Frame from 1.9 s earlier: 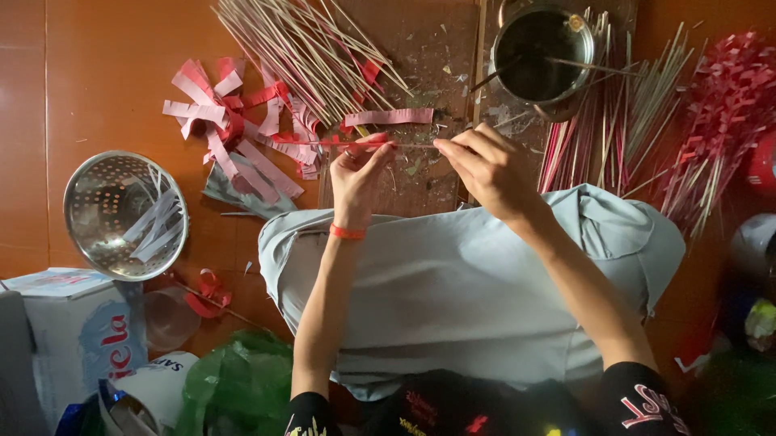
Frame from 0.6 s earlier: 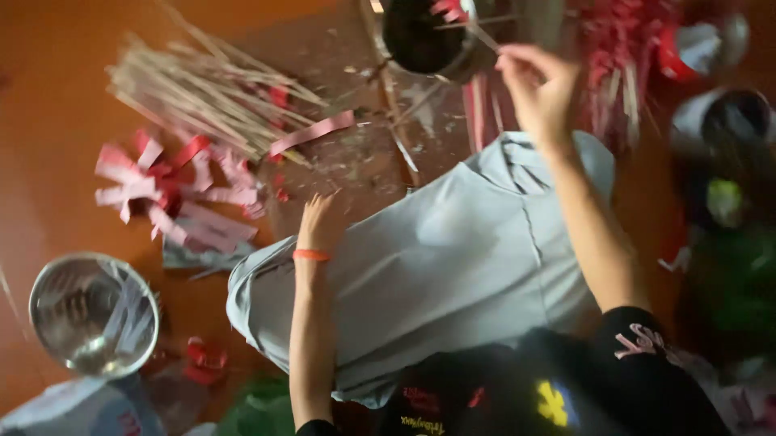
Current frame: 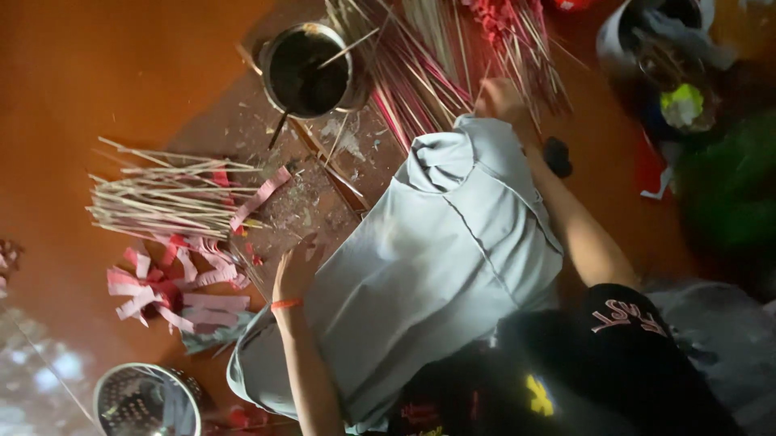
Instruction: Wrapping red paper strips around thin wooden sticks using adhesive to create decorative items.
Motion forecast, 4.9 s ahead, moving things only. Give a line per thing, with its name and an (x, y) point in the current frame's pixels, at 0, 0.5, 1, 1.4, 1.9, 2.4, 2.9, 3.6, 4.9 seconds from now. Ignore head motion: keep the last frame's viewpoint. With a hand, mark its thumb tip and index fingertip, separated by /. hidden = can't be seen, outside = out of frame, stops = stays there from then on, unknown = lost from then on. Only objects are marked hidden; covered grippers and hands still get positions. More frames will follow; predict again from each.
thin wooden stick: hidden (437, 83) (484, 71) (390, 116) (370, 117) (366, 134) (353, 144) (351, 149) (350, 191)
left hand: (321, 244)/(314, 233) (312, 250)/(306, 239) (313, 251)/(309, 239) (314, 251)/(312, 238) (316, 249)/(313, 242) (318, 247)/(311, 253) (316, 249)/(310, 239) (314, 241)/(317, 233) (300, 217)/(292, 209)
right hand: (481, 102)/(484, 80) (460, 114)/(464, 80) (493, 82)/(477, 92) (374, 111)/(381, 108) (368, 105)/(375, 129) (377, 168)/(379, 172) (367, 196)/(371, 195) (362, 209)/(372, 215) (335, 171)/(323, 184)

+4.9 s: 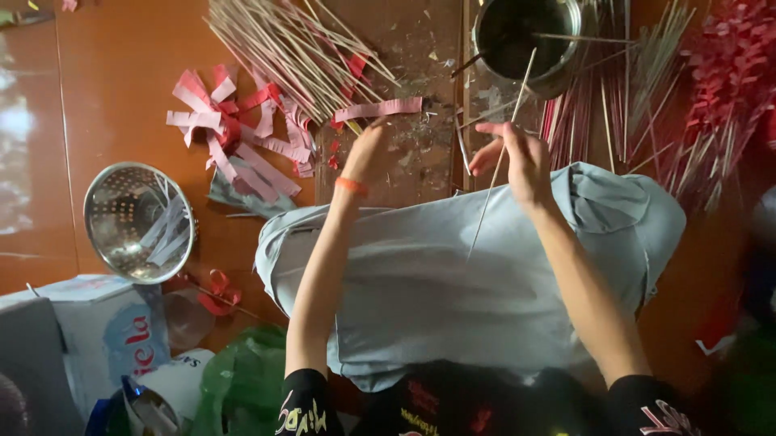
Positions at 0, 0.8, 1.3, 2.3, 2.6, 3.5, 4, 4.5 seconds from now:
thin wooden stick: (502, 153) (492, 158) (515, 140) (534, 159) (524, 154) (520, 162) (515, 168) (513, 170)
red and pink fringed paper strip: (380, 108) (403, 105) (446, 141) (446, 162) (454, 168) (448, 175) (447, 178) (444, 184)
left hand: (412, 144)/(406, 132) (413, 110)/(406, 101) (454, 168)/(446, 151) (435, 197)/(436, 180) (440, 205)/(439, 186) (441, 211)/(436, 192) (444, 214)/(436, 194) (444, 216)/(439, 189)
right hand: (509, 125)/(476, 129) (493, 131)/(470, 129) (465, 154)/(474, 107) (460, 188)/(479, 139) (456, 194)/(466, 135) (460, 208)/(458, 162) (462, 206)/(453, 175) (458, 209)/(450, 177)

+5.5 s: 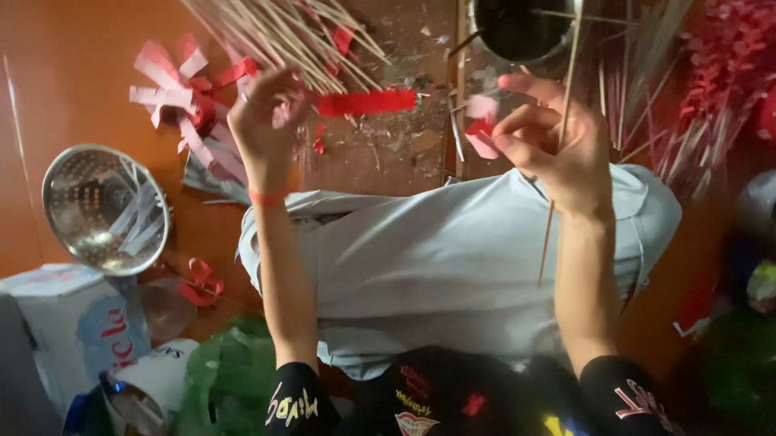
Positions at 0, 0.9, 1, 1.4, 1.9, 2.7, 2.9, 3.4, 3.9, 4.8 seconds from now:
thin wooden stick: (561, 139) (546, 137) (541, 141) (527, 156) (530, 161) (428, 202) (431, 203) (433, 202) (429, 205) (434, 214)
red and pink fringed paper strip: (481, 126) (475, 152) (468, 158) (460, 182) (453, 159) (356, 151) (358, 150) (382, 172) (376, 173) (366, 178)
red and pink fringed paper strip: (361, 103) (304, 139) stops
left hand: (312, 102)/(301, 83) (262, 84)/(251, 87) (313, 98)/(309, 82) (458, 200)/(460, 169) (436, 180)/(434, 169) (352, 154)/(355, 151) (360, 158)/(359, 150) (370, 171)/(368, 160) (359, 180)/(355, 171) (363, 187)/(357, 188)
right hand: (503, 143)/(508, 84) (494, 152)/(491, 100) (486, 157)/(482, 103) (472, 185)/(465, 135) (477, 181)/(474, 131) (423, 213)/(397, 203) (425, 212)/(397, 204) (426, 212)/(398, 207) (421, 212)/(400, 200) (425, 219)/(404, 205)

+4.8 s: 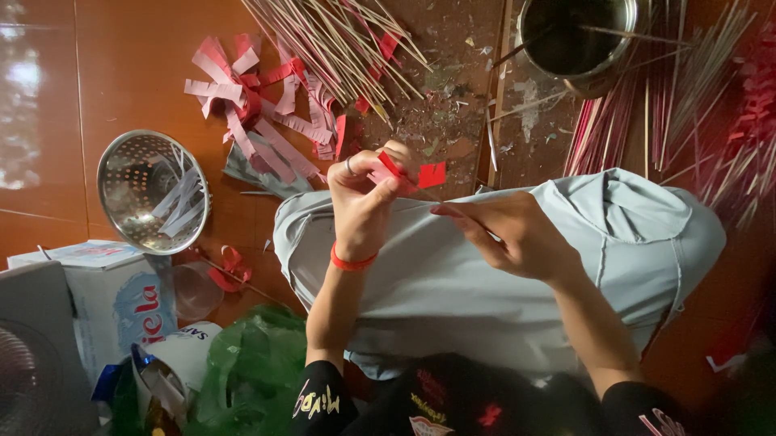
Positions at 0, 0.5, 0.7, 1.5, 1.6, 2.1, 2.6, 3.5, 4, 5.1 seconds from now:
thin wooden stick: (468, 217) (469, 216) (468, 216) (475, 205) (475, 202) (479, 199) (480, 195) (475, 187) (474, 181) (487, 172)
red and pink fringed paper strip: (404, 176) (392, 170) (406, 172) (413, 169) (417, 169) (410, 161) (417, 153) (420, 143) (423, 145) (441, 139)
left hand: (400, 185)/(393, 186) (405, 179)/(399, 175) (403, 177)/(396, 176) (408, 172)/(404, 168) (409, 170)/(403, 167) (414, 166)/(410, 147) (425, 170)/(422, 165) (434, 164)/(430, 160) (433, 158)/(431, 148) (462, 169)/(461, 164)
right hand: (457, 222)/(437, 206) (457, 220)/(447, 208) (456, 223)/(439, 204) (473, 209)/(443, 192) (472, 205)/(445, 194) (483, 201)/(477, 214) (481, 195)/(466, 200) (469, 192)/(462, 172) (476, 188)/(473, 182) (483, 173)/(482, 156)

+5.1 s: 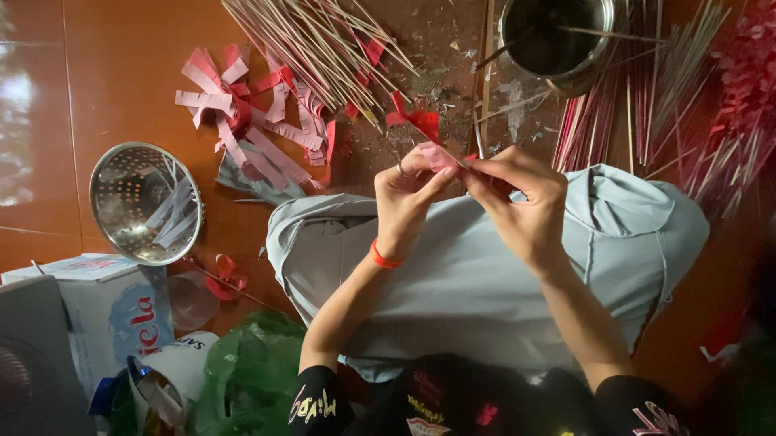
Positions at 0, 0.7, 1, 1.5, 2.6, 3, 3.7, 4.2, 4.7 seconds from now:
thin wooden stick: (473, 173) (463, 178) (444, 178) (444, 175) (447, 154) (447, 159) stops
red and pink fringed paper strip: (427, 143) (412, 137) (383, 132) (383, 139) (390, 107) (383, 114) (392, 121) (386, 128) (388, 116)
left hand: (449, 171)/(448, 166) (434, 167)/(435, 164) (402, 154)/(407, 152) (407, 156)/(407, 156) (421, 152)/(421, 145) (421, 153)/(421, 146) (422, 156)/(424, 148) (421, 150)/(425, 147) (425, 151)/(429, 151)
right hand: (468, 174)/(467, 158) (459, 190)/(456, 165) (467, 203)/(452, 184) (469, 198)/(453, 187) (473, 181)/(460, 167) (469, 180)/(463, 165) (466, 174)/(466, 162) (463, 178)/(466, 164) (463, 175)/(471, 143)

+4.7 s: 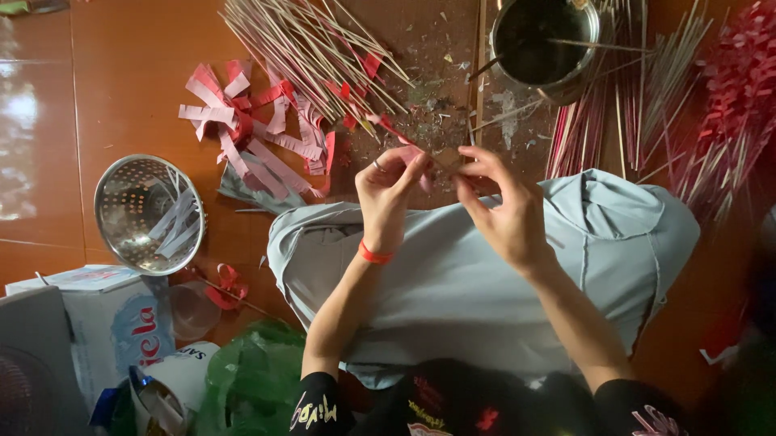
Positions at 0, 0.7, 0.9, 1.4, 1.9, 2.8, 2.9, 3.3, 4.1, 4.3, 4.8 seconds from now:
thin wooden stick: (445, 167) (422, 150) (420, 149) (421, 149) (423, 144) (429, 145) (429, 145) (429, 156) (431, 152) stops
red and pink fringed paper strip: (384, 125) (365, 103) (365, 99) (360, 110) (361, 106) (368, 116) (368, 119) (359, 130) (361, 124) stops
left hand: (421, 158)/(425, 158) (406, 151)/(408, 141) (407, 153)/(408, 149) (418, 159)/(418, 149) (421, 158)/(423, 148) (421, 157)/(424, 153) (420, 160)/(424, 154) (422, 163)/(427, 152) (426, 163)/(425, 159) (426, 164)/(424, 162) (415, 158)/(412, 147)
right hand: (457, 181)/(464, 150) (464, 187)/(459, 183) (463, 187)/(460, 183) (464, 181)/(462, 172) (466, 175)/(467, 162) (472, 169)/(473, 154) (472, 168)/(473, 153) (467, 173)/(470, 159) stops

